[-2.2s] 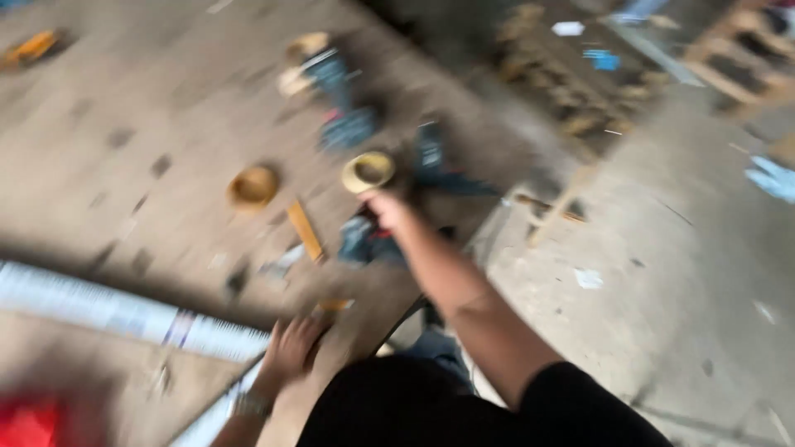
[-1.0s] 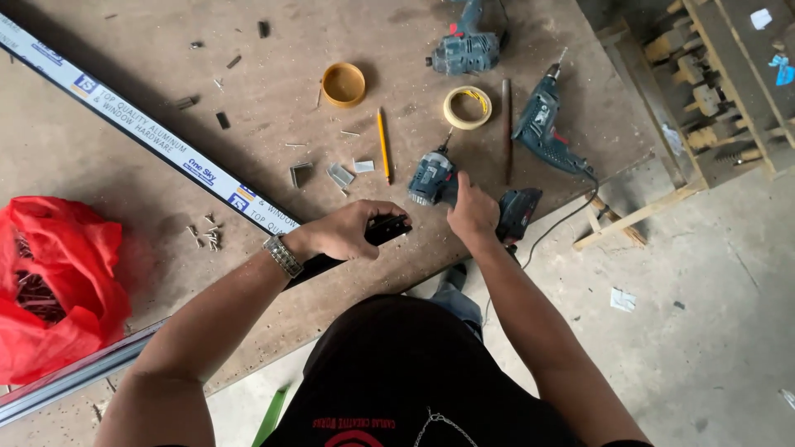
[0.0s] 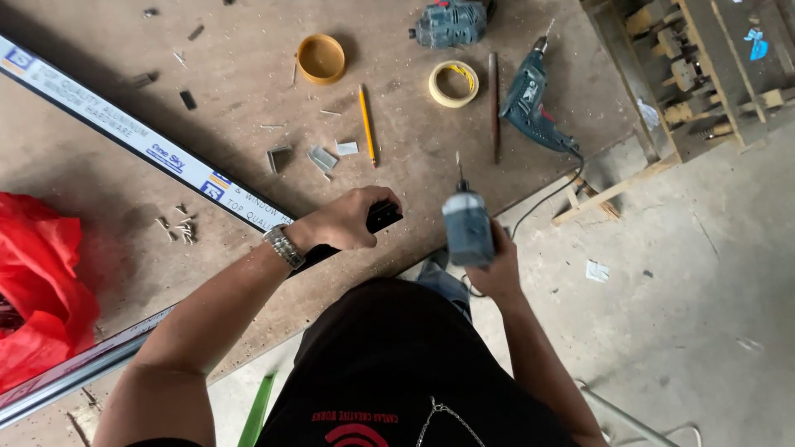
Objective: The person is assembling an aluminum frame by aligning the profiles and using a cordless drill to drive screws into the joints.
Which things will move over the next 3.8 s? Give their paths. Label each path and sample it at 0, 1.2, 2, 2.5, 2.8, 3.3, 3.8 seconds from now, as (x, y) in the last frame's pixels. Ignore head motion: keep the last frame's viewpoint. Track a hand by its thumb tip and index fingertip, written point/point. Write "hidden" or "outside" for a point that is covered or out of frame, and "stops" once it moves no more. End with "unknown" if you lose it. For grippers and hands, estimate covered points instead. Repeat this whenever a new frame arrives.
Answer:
blue cordless impact driver: (467, 228) (452, 275) (447, 276) (439, 265) (431, 257) stops
black aluminum profile with printed film: (106, 355) (157, 342) (165, 332) (168, 327) (171, 330) (175, 337) (181, 344)
left hand: (366, 241)/(399, 212) (399, 260)/(412, 241) (402, 257)/(418, 236) (401, 256)/(416, 235) (401, 256)/(417, 235) (402, 255)/(414, 244) (404, 257)/(419, 241)
right hand: (462, 254)/(475, 225) (451, 296)/(451, 288) (464, 297)/(461, 270) (465, 290)/(454, 270) (459, 284)/(451, 267) (452, 290)/(451, 269) (454, 290)/(460, 266)

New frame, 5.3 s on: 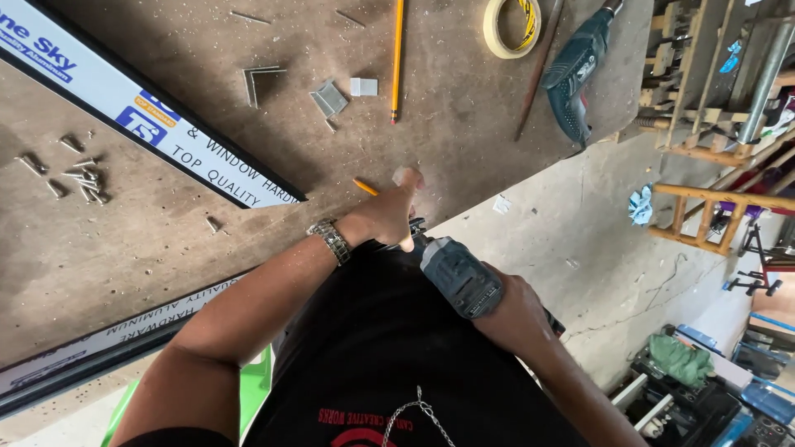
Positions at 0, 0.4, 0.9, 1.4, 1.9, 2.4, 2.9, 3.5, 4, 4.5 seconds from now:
blue cordless impact driver: (461, 278) (461, 278) (463, 279) (464, 278) (459, 281) (462, 281) (454, 281) (459, 261) (461, 257) (450, 258)
black aluminum profile with printed film: (124, 341) (126, 343) (132, 334) (133, 329) (131, 331) (132, 329) (104, 343) (83, 371) (70, 384) (53, 377)
left hand: (406, 252)/(420, 194) (406, 251)/(425, 200) (401, 244)/(428, 199) (398, 239)/(431, 195) (399, 231)/(435, 196) (398, 230)/(437, 197) (407, 244)/(430, 198) (400, 248)/(419, 196) (401, 238)/(417, 197) (399, 226)/(411, 187)
right hand: (463, 308)/(468, 266) (460, 302)/(463, 268) (458, 297)/(466, 266) (459, 296)/(463, 273) (452, 293)/(464, 260) (453, 293)/(460, 265) (459, 298)/(461, 272) (487, 284)/(468, 258) (479, 281)/(475, 259) (480, 279)/(471, 262)

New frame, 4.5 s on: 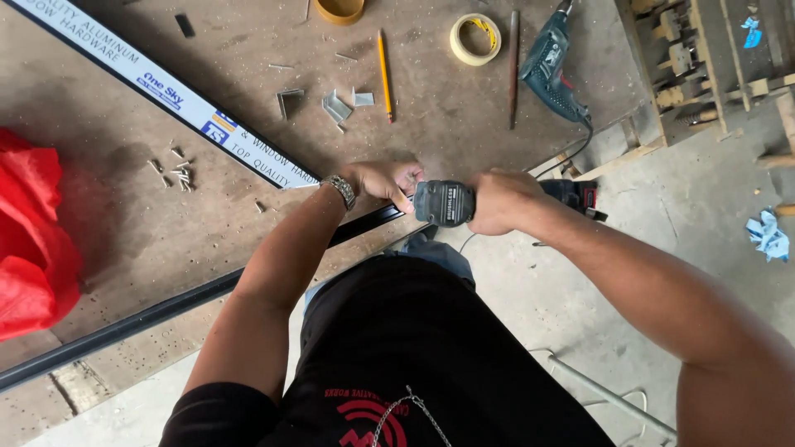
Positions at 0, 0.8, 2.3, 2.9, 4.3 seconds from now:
blue cordless impact driver: (445, 204) (447, 189) (445, 195) (440, 100) (448, 88)
black aluminum profile with printed film: (143, 320) (142, 321) (148, 317) (196, 274) (284, 391)
small metal corner bracket: (413, 200) (412, 200) (409, 200) hidden (567, 241)
left hand: (410, 206)/(420, 178) (412, 201)/(415, 175) (413, 205)/(417, 177) (359, 212)/(388, 179) (407, 217)/(462, 276)
right hand: (474, 215)/(469, 210) (478, 206)/(475, 203) (483, 209)/(478, 203) (459, 129)/(468, 106) (588, 239)/(580, 233)

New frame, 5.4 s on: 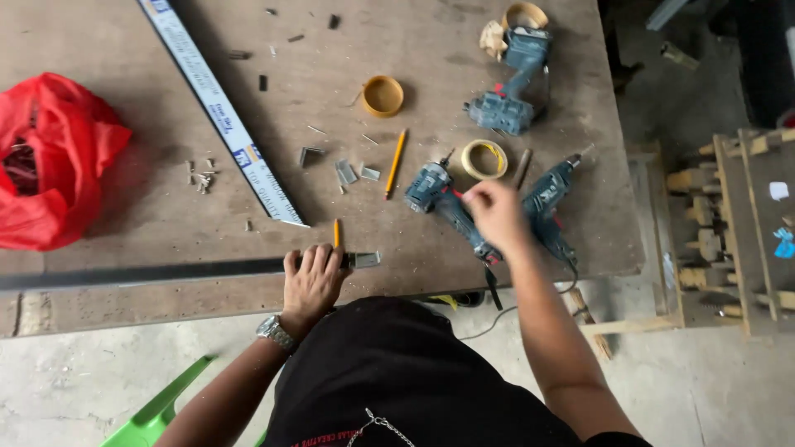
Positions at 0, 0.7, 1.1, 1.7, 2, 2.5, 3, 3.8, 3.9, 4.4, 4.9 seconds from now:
black aluminum profile with printed film: (168, 272) (115, 284) (168, 279) (159, 282) (155, 279) (157, 281) (158, 289) (164, 288) (163, 290) (167, 291) (173, 289)
flat metal file: (519, 174) (519, 174) (519, 174) (520, 179) (527, 161) (398, 241) (405, 253) stops
small metal corner bracket: (366, 260) (372, 265) (372, 266) (374, 265) (374, 264) (370, 266) (366, 276) stops
left hand: (346, 271)/(339, 251) (374, 283)/(363, 259) (383, 282)/(370, 254) (380, 283)/(366, 254) (365, 282)/(349, 260) (381, 285)/(355, 247) (365, 292)/(356, 266) (370, 293)/(352, 273) (377, 290)/(352, 271) (379, 286)/(354, 270) (373, 290)/(354, 270)
right hand: (464, 195)/(466, 196) (380, 246)/(376, 243) (486, 185)/(489, 190) (513, 178)/(520, 175) (529, 160)/(535, 157) (407, 241)/(407, 242) (398, 250)/(386, 259) (398, 260)/(378, 264) (396, 257)/(377, 264) (391, 265)/(381, 266) (387, 268)/(380, 267)

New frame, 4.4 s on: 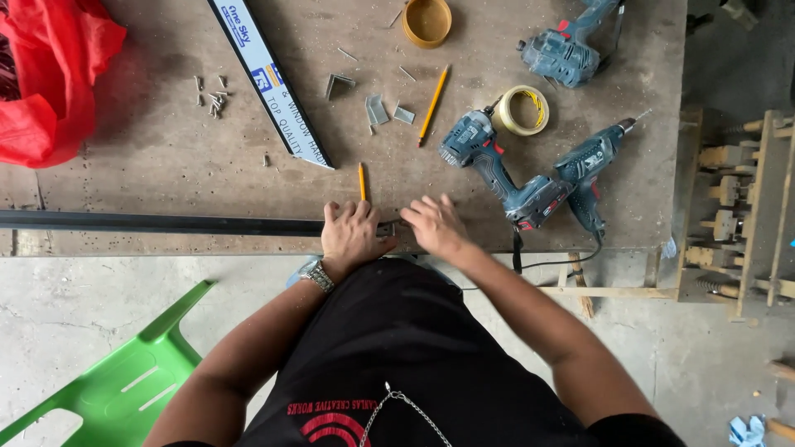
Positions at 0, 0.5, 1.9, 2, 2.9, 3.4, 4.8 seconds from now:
flat metal file: (429, 215) (432, 213) (433, 211) (441, 215) (452, 218) (416, 203) (466, 190)
left hand: (398, 239)/(373, 219) (390, 241)/(373, 220) (375, 245)/(372, 217) (371, 247)/(367, 221) (362, 238)/(364, 232) (366, 248)/(362, 228) (371, 245)/(365, 222)
right hand: (411, 218)/(401, 217) (407, 220)/(400, 219) (407, 223)/(411, 219) (413, 224)/(422, 220) (425, 224)/(424, 228) (434, 195)/(416, 204) (461, 185)/(442, 196)

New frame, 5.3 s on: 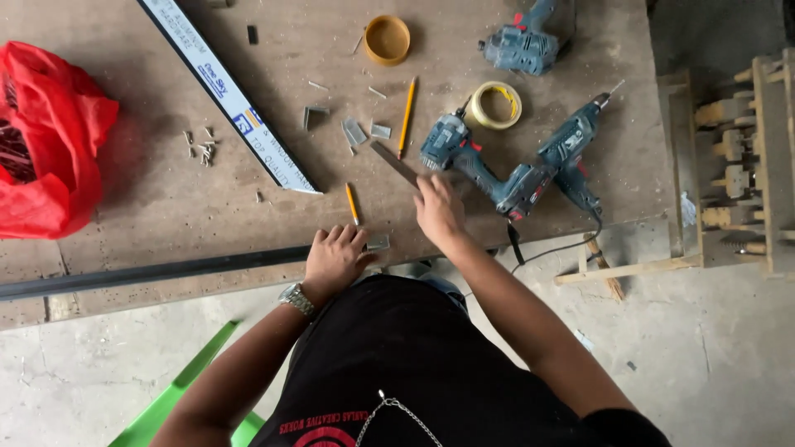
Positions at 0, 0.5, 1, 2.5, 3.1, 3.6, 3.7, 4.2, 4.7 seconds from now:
blue cordless impact driver: (448, 144) (456, 142) (476, 222) (500, 205) (416, 280) (470, 305) (482, 315) (516, 332) (466, 326)
black aluminum profile with printed film: (174, 271) (155, 269) (155, 269) (155, 269) (155, 269) (155, 269) (155, 269) (166, 256) (136, 243)
small silver screw: (258, 196) (258, 196) (258, 196) hidden (340, 185) (419, 235) (438, 250) (468, 244) (442, 233)
left hand: (375, 262)/(364, 238) (360, 160)/(353, 159) (386, 145)/(392, 140) (273, 195)/(270, 194) (344, 183)/(347, 179) (410, 218)/(411, 220) (425, 228)/(426, 229) (398, 262)/(401, 202) (348, 254)/(387, 209)
right hand: (417, 199)/(417, 179) (473, 180)/(483, 141) (464, 218)/(470, 192) (466, 214)/(471, 228) (392, 282)/(403, 261) (449, 301)/(462, 310) (463, 308)/(467, 304) (499, 312)/(482, 307) (435, 308)/(454, 301)

